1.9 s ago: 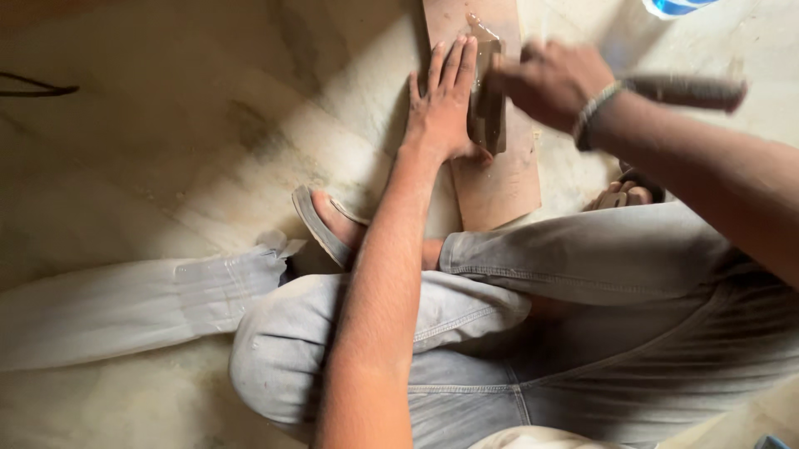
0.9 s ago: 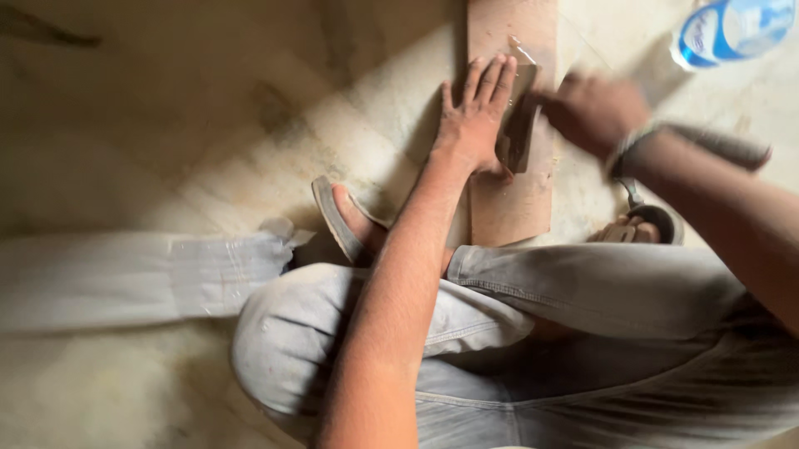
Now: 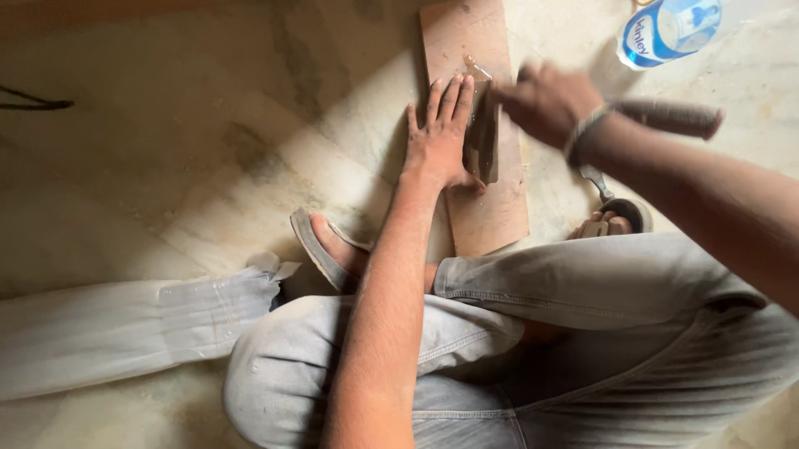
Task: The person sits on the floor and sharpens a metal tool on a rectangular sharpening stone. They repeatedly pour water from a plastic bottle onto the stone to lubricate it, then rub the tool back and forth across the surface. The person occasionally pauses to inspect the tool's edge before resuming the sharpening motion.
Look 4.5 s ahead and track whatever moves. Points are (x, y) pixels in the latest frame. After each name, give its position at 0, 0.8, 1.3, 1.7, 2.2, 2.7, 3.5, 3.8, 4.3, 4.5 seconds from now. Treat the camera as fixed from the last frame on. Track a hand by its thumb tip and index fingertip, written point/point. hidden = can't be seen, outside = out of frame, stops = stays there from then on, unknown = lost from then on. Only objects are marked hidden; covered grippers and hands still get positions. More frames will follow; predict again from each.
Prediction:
wide chisel with dark wooden handle: (604, 109) (606, 163) (603, 152) (600, 157) (600, 104) (603, 165) (609, 175) (604, 139) (610, 162) (605, 111)
right hand: (507, 117)/(493, 103) (507, 164)/(495, 144) (505, 141)/(488, 128) (499, 150)/(485, 133) (501, 108)/(491, 100) (501, 155)/(487, 142) (505, 154)/(491, 146) (501, 142)/(491, 136) (502, 153)/(490, 144) (501, 124)/(489, 117)

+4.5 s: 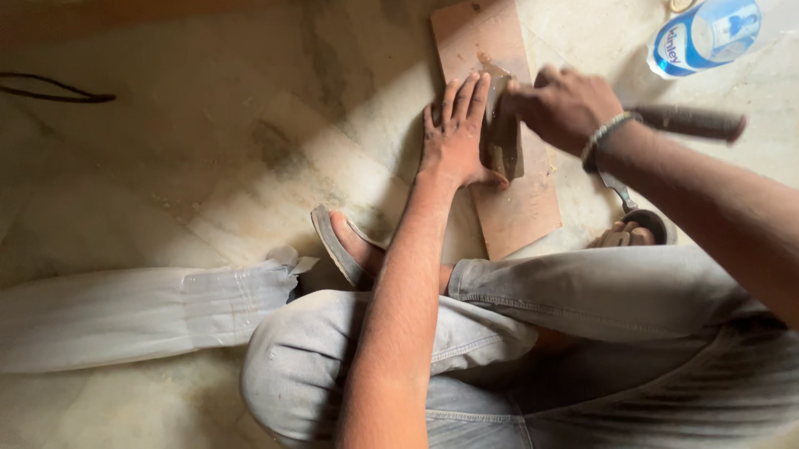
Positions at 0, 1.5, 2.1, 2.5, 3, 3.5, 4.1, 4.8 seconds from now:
wide chisel with dark wooden handle: (625, 112) (624, 100) (631, 134) (625, 169) (612, 161) (607, 156) (627, 161) (627, 145)
left hand: (498, 191)/(481, 78) (503, 192)/(479, 77) (494, 190)/(473, 80) (490, 110)/(490, 96) (524, 123)/(548, 113) (539, 127)/(544, 97) (545, 115)/(548, 73) (498, 71)/(413, 56)
right hand: (518, 125)/(507, 118) (518, 108)/(512, 98) (556, 98)/(537, 93) (597, 106)/(551, 147) (586, 95)/(546, 140) (581, 94)/(551, 140) (587, 100)/(564, 136) (539, 152)/(525, 120)

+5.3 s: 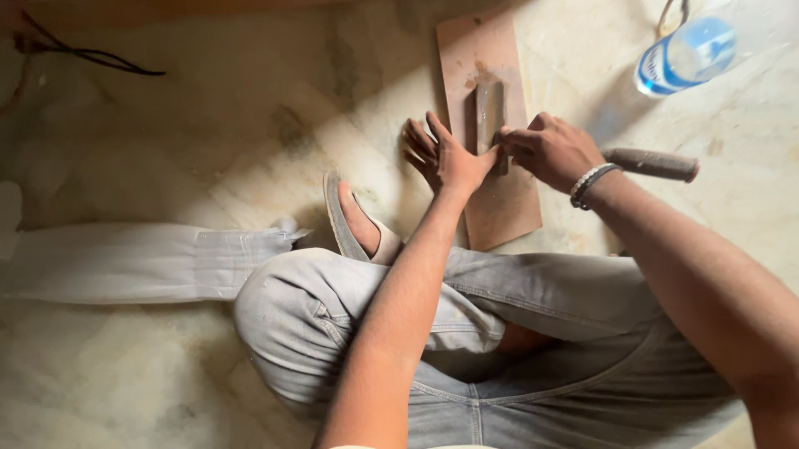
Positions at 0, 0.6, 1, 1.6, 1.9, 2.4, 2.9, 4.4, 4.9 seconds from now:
wide chisel with dark wooden handle: (597, 156) (606, 133) (593, 110) (559, 179) (564, 172) (576, 154) (603, 144) (597, 104) (598, 101)
rectangular sharpening stone: (491, 126) (491, 126) (491, 126) (491, 126) (481, 107) (478, 120) (491, 111) stops
left hand: (502, 146)/(420, 112) (507, 123)/(439, 47) (496, 97)/(428, 32) (481, 166)/(433, 105) (486, 165)/(450, 94) (499, 157)/(451, 108) (502, 139)/(438, 74) (499, 102)/(432, 36) (498, 99)/(432, 35)
right hand: (514, 157)/(502, 135) (519, 141)/(506, 121) (505, 111)/(500, 82) (509, 138)/(521, 123) (510, 138)/(520, 117) (516, 140)/(523, 107) (512, 149)/(501, 128) (506, 107)/(500, 88) (506, 101)/(500, 86)

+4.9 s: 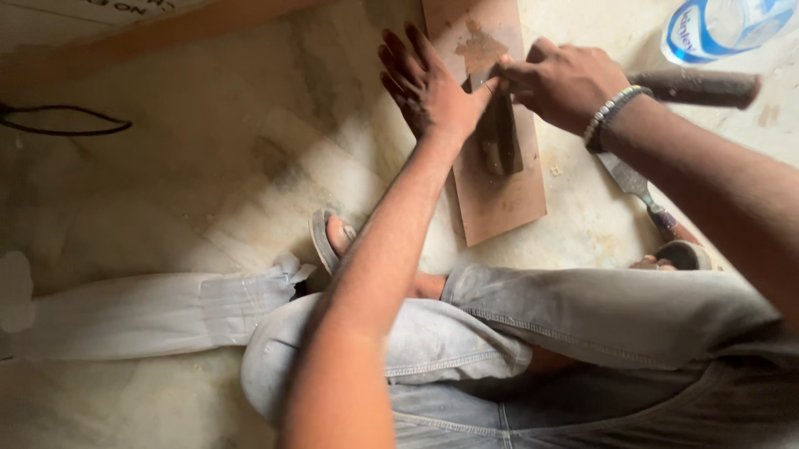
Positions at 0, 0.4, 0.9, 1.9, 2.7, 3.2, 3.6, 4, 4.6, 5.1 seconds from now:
wide chisel with dark wooden handle: (628, 84) (620, 75) (628, 81) (640, 78) (609, 180) (628, 135) (628, 128) (628, 125) (613, 67) (613, 107)
rectangular sharpening stone: (497, 121) (497, 121) (497, 121) (502, 109) (479, 124) (494, 96) stops
left hand: (503, 90)/(414, 30) (500, 85)/(415, 29) (504, 82)/(422, 36) (518, 62)/(424, 29) (498, 159)/(442, 100) (501, 149)/(475, 94) (528, 217)/(500, 118) (527, 213)/(500, 110) (533, 170)/(498, 67) (525, 207)/(501, 113)
right hand: (511, 97)/(502, 79) (508, 102)/(498, 85) (514, 103)/(503, 82) (547, 45)/(548, 32) (583, 118)/(553, 165) (530, 139)/(515, 108) (520, 130)/(506, 102) (519, 123)/(504, 95) (514, 76)/(501, 52) (511, 103)/(499, 88)

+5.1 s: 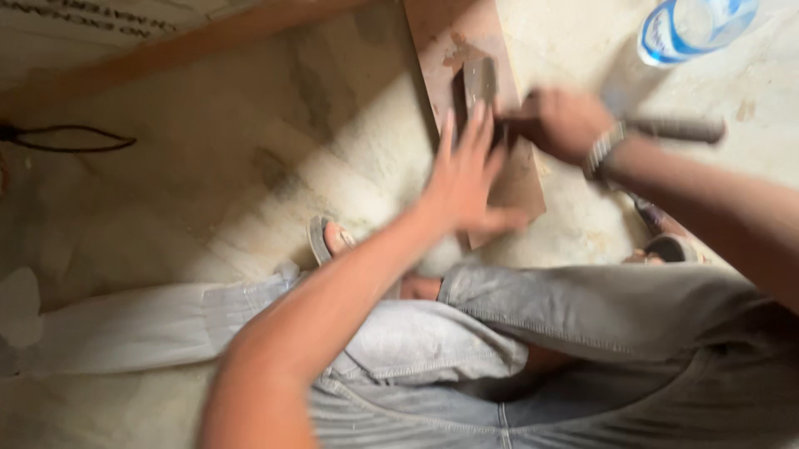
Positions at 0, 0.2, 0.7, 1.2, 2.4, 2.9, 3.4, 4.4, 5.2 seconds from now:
wide chisel with dark wooden handle: (609, 126) (608, 120) (599, 106) (597, 121) (587, 124) (594, 118) (601, 165) (595, 157) (609, 165)
left hand: (526, 225)/(500, 136) (531, 212)/(498, 128) (533, 191)/(490, 117) (532, 217)/(490, 133) (525, 198)/(487, 115) (527, 211)/(487, 124) (530, 242)/(493, 153) (534, 218)/(490, 136) (532, 227)/(496, 146)
right hand: (509, 125)/(497, 112) (509, 122)/(494, 105) (511, 117)/(491, 93) (506, 137)/(491, 117) (507, 131)/(486, 107) (509, 127)/(488, 111) (516, 152)/(494, 137) (509, 149)/(491, 128) (522, 149)/(500, 129)

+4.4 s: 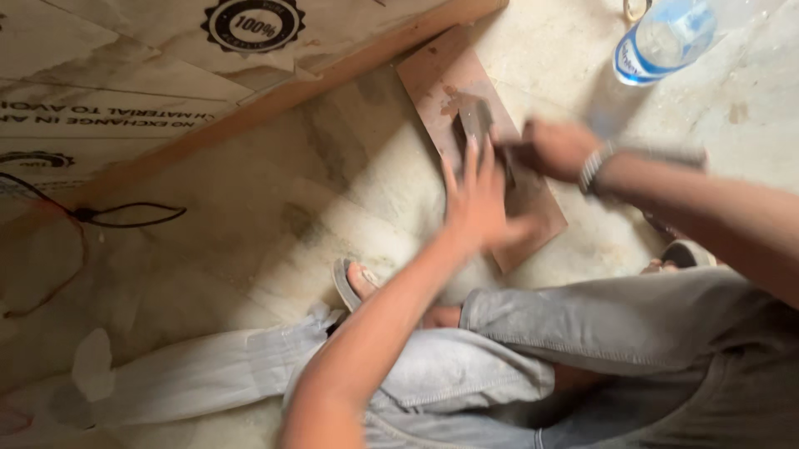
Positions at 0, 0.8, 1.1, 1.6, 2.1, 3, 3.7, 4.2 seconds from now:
wide chisel with dark wooden handle: (601, 153) (617, 160) (612, 158) (631, 188) (635, 161) (656, 164) (610, 166) (622, 173)
left hand: (544, 221)/(492, 147) (544, 231)/(499, 156) (550, 242)/(500, 157) (551, 256)/(502, 175) (549, 230)/(511, 162) (561, 188)/(460, 167) (534, 177)/(478, 144) (570, 223)/(556, 208)
right hand: (513, 157)/(492, 139) (525, 154)/(502, 139) (525, 166)/(501, 154) (532, 178)/(506, 154) (536, 155)/(512, 135) (585, 109)/(575, 79) (586, 103)/(558, 155) (594, 106)/(554, 149)

